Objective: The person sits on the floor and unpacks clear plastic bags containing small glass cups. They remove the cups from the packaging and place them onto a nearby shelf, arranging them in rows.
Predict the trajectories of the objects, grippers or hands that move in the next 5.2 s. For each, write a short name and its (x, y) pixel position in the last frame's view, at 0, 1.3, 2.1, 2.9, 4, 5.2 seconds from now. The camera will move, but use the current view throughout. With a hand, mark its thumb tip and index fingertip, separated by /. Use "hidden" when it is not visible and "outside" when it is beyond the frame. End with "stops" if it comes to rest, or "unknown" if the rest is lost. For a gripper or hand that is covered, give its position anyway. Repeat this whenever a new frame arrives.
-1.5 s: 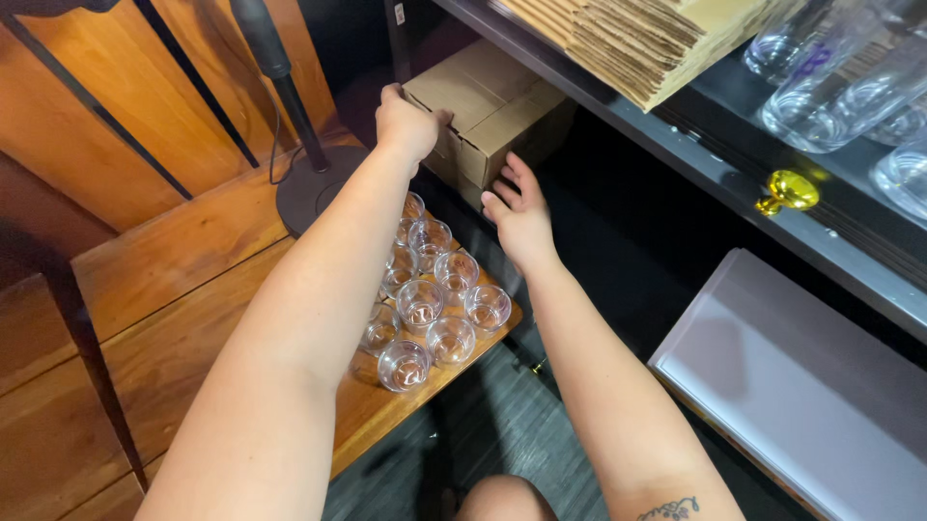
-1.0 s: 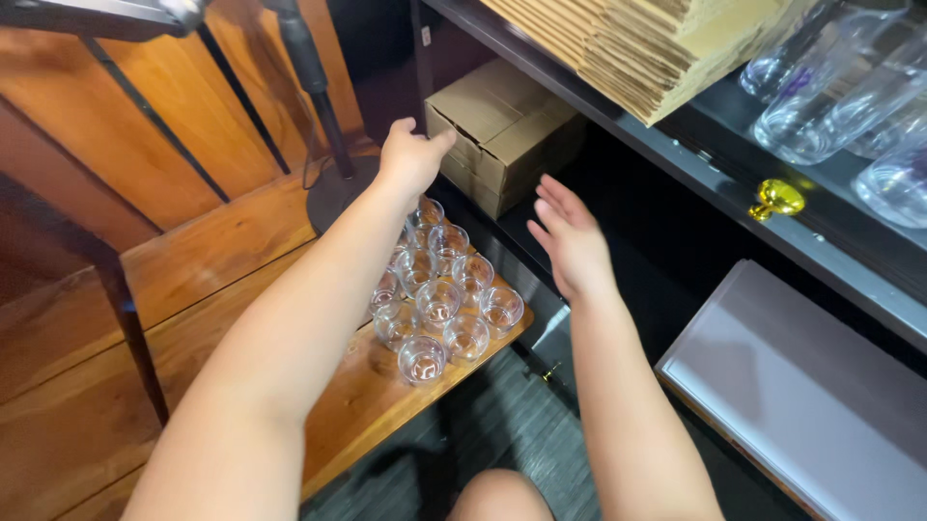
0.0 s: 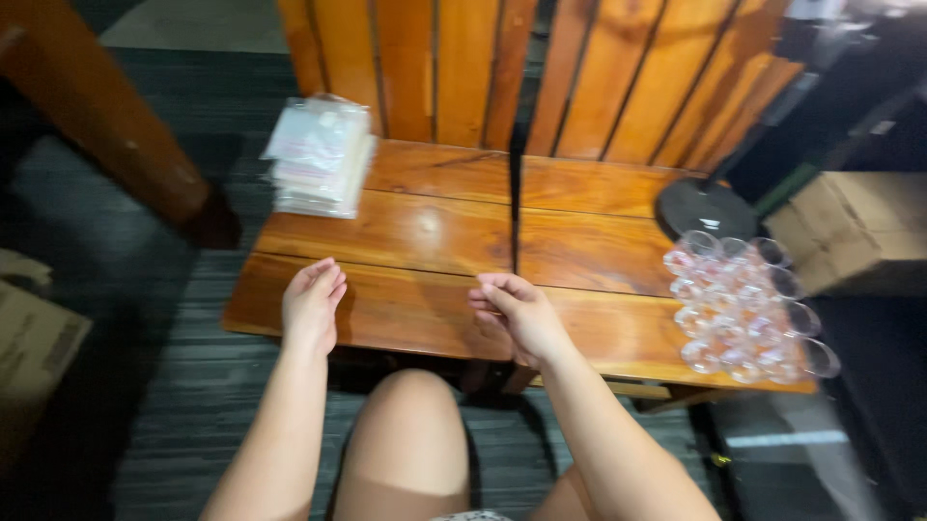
stack of clear plastic bag packs: (320, 156) (323, 153) (462, 213) (623, 274) (615, 259) (627, 318)
left hand: (339, 268)/(332, 262) (311, 134)/(297, 119) (463, 217)/(446, 201) (627, 294)/(580, 241) (613, 277)/(605, 243) (610, 267)/(591, 245)
right hand: (485, 289)/(480, 281) (346, 136)/(373, 153) (487, 208)/(494, 197) (665, 298)/(688, 273) (622, 300)/(624, 276) (657, 294)/(674, 292)

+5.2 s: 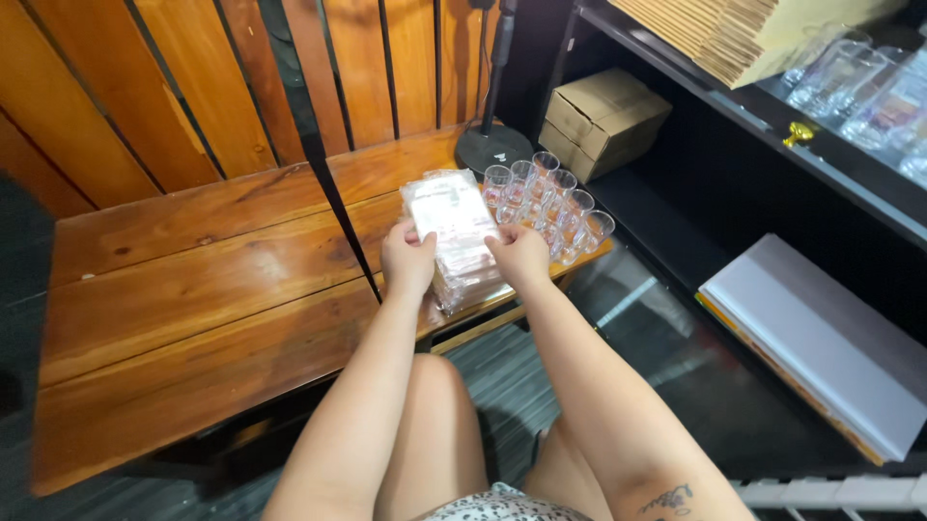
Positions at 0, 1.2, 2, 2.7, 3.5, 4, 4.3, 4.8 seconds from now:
small clear bag pack with pink strip: (449, 214) (496, 170) (589, 104) (600, 108) (603, 100) stops
left hand: (436, 237)/(413, 225) (481, 175)/(466, 164) (580, 85)/(569, 74) (576, 104)/(559, 95) (581, 104)/(572, 94) (485, 143)/(480, 134) (433, 194)/(426, 181) (442, 197)/(428, 183)
right hand: (484, 242)/(497, 234) (538, 198)/(544, 183) (618, 122)/(621, 109) (590, 132)/(606, 120) (603, 127)/(605, 121) (584, 185)/(587, 180) (526, 261)/(526, 257) (488, 291)/(496, 266)

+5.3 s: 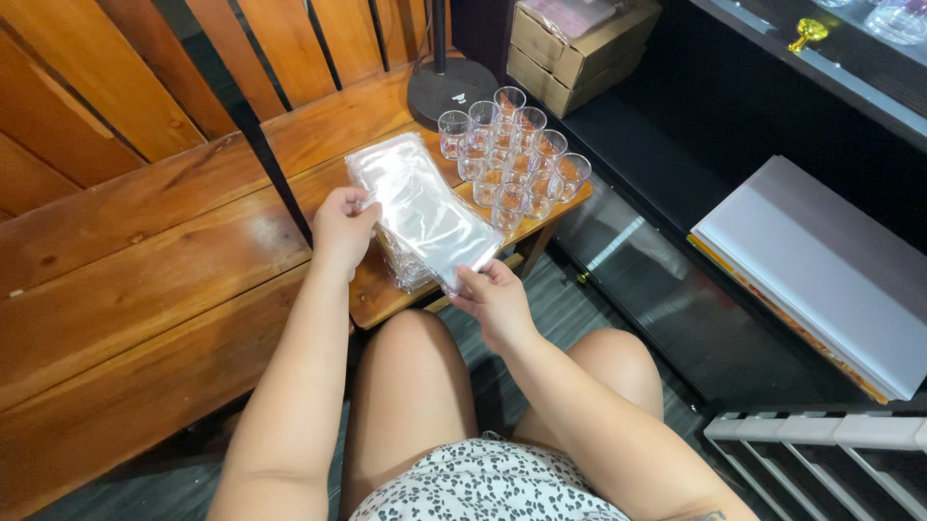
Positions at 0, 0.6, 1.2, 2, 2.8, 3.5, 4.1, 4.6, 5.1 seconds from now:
clear plastic bag pack: (427, 214) (476, 239) (652, 168) (634, 144) (623, 136) (612, 136) stops
left hand: (377, 207)/(365, 198) (413, 237)/(404, 228) (638, 199)/(626, 194) (648, 164)/(609, 154) (636, 149)/(601, 155) (653, 211)/(641, 210) (428, 180)/(423, 157) (385, 166)/(377, 150) (392, 183)/(381, 173)
right hand: (459, 265)/(462, 268) (515, 282)/(520, 271) (666, 226)/(668, 216) (650, 179)/(663, 181) (637, 182)/(643, 175) (628, 203)/(632, 196) (500, 258)/(501, 250) (455, 266)/(455, 249) (455, 261)/(457, 256)

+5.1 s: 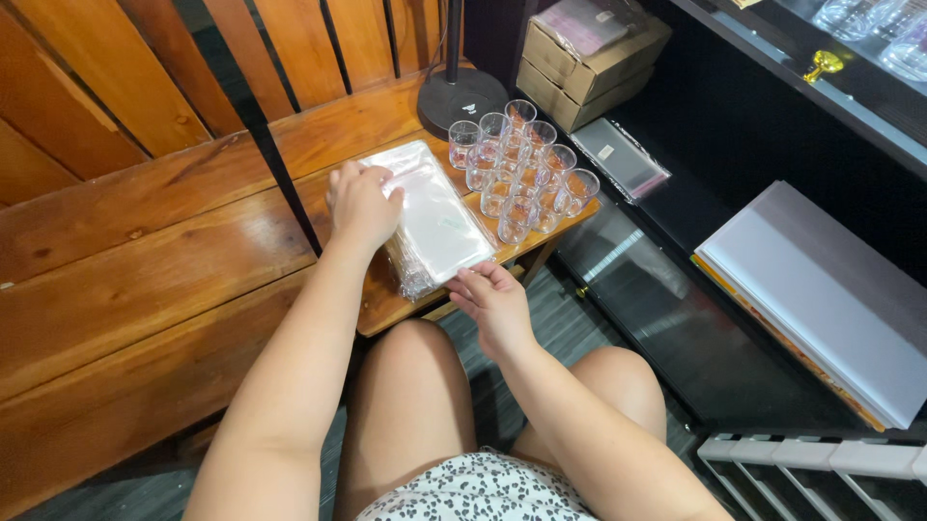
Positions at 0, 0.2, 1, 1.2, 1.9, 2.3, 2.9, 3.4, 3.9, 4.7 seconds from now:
clear plastic bag pack: (437, 220) (445, 231) (473, 216) (552, 177) (665, 160) (648, 152) (634, 143) (630, 146) (629, 153) (629, 153)
clear plastic bag pack: hidden hidden hidden hidden (415, 215) (415, 215) (415, 215) (415, 215) (415, 215) (438, 209)
left hand: (400, 190)/(389, 179) (405, 211)/(391, 192) (415, 210)/(397, 197) (515, 196)/(505, 187) (677, 215)/(640, 185) (665, 194)/(623, 177) (659, 183)/(615, 168) (656, 184)/(611, 168) (658, 249)/(622, 218) (414, 180)/(412, 163)
right hand: (461, 273)/(464, 267) (476, 276)/(480, 271) (510, 276)/(518, 265) (572, 255)/(580, 245) (660, 213)/(671, 211) (654, 199)/(660, 196) (642, 189)/(647, 184) (638, 191)/(642, 187) (611, 229)/(615, 225) (485, 259)/(495, 246)

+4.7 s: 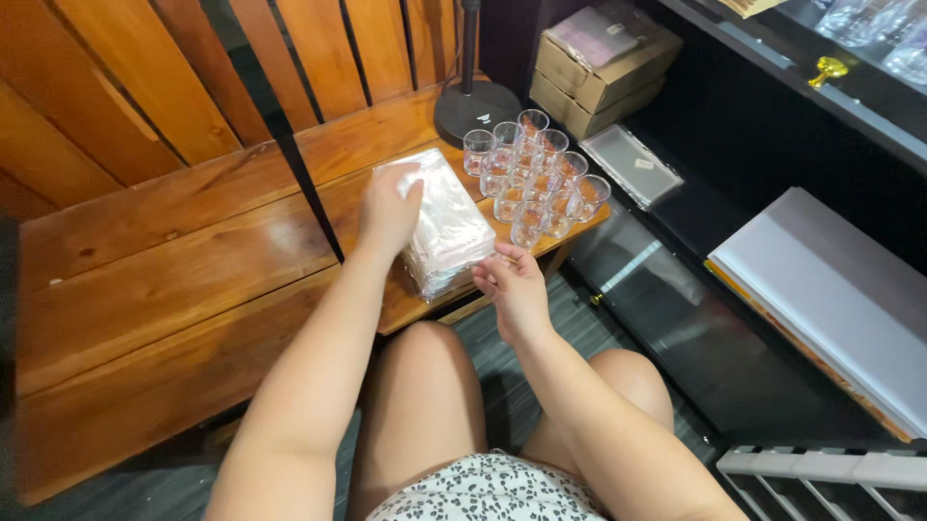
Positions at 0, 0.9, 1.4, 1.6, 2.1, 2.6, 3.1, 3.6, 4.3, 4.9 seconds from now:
clear plastic bag pack: (443, 213) (456, 226) (460, 233) (461, 234) (460, 231) (564, 182) (683, 181) (665, 157) (634, 155) (630, 150)
left hand: (419, 183)/(417, 167) (415, 201)/(405, 189) (425, 222)/(397, 205) (418, 222)/(398, 212) (418, 216)/(399, 207) (534, 178)/(511, 161) (664, 195)/(619, 163) (681, 183)/(648, 169) (659, 176)/(622, 170) (655, 174)/(616, 170)
right hand: (486, 258)/(496, 247) (486, 270)/(492, 270) (502, 266)/(516, 265) (500, 264)/(510, 262) (503, 270)/(512, 264) (591, 243)/(605, 241) (702, 239)/(714, 240) (682, 195)/(694, 191) (656, 193)/(662, 183) (653, 187)/(656, 172)

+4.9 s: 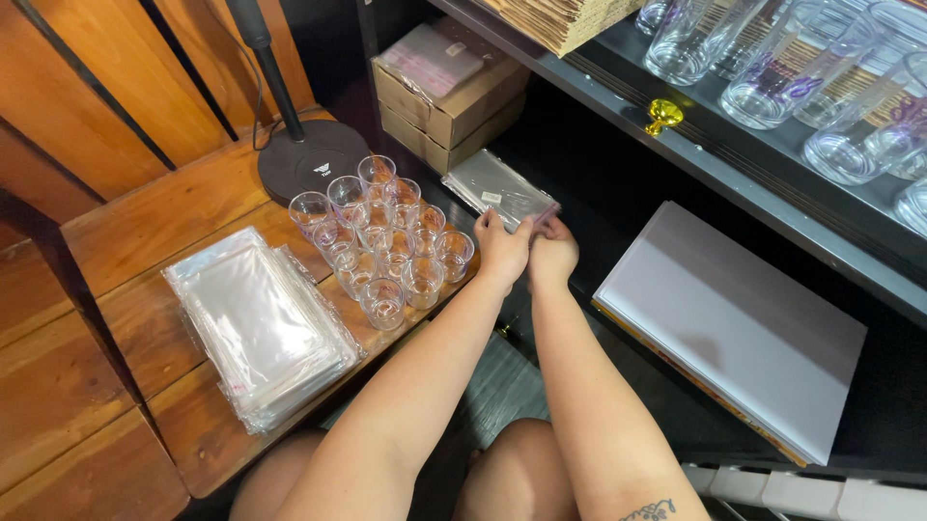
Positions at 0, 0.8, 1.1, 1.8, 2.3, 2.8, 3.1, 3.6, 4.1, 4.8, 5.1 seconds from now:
clear plastic bag pack: (501, 192) (466, 226) (466, 226) (466, 226) (466, 226) (466, 226) (466, 226) (466, 226) (466, 226) (466, 226) hidden
clear plastic bag pack: (256, 320) (256, 320) (256, 320) (273, 312) (270, 327) (304, 341) (302, 335) (412, 271) (527, 257) (530, 201) (512, 184)
left hand: (531, 219)/(492, 213) (517, 314)/(513, 288) (443, 353)/(428, 314) (217, 293)/(203, 274) (231, 295)/(214, 281) (233, 333)/(222, 316) (226, 351)/(214, 322) (348, 309)/(339, 284) (501, 315)/(480, 284) (545, 246)/(507, 226) (525, 206)/(494, 204)
right hand: (533, 230)/(534, 212) (491, 309)/(505, 288) (417, 343)/(430, 315) (305, 402)/(308, 383) (295, 398)/(305, 382) (318, 396)/(327, 384) (340, 390)/(345, 368) (447, 346)/(454, 327) (547, 322)/(559, 315) (544, 250)/(549, 239) (529, 229)/(538, 220)

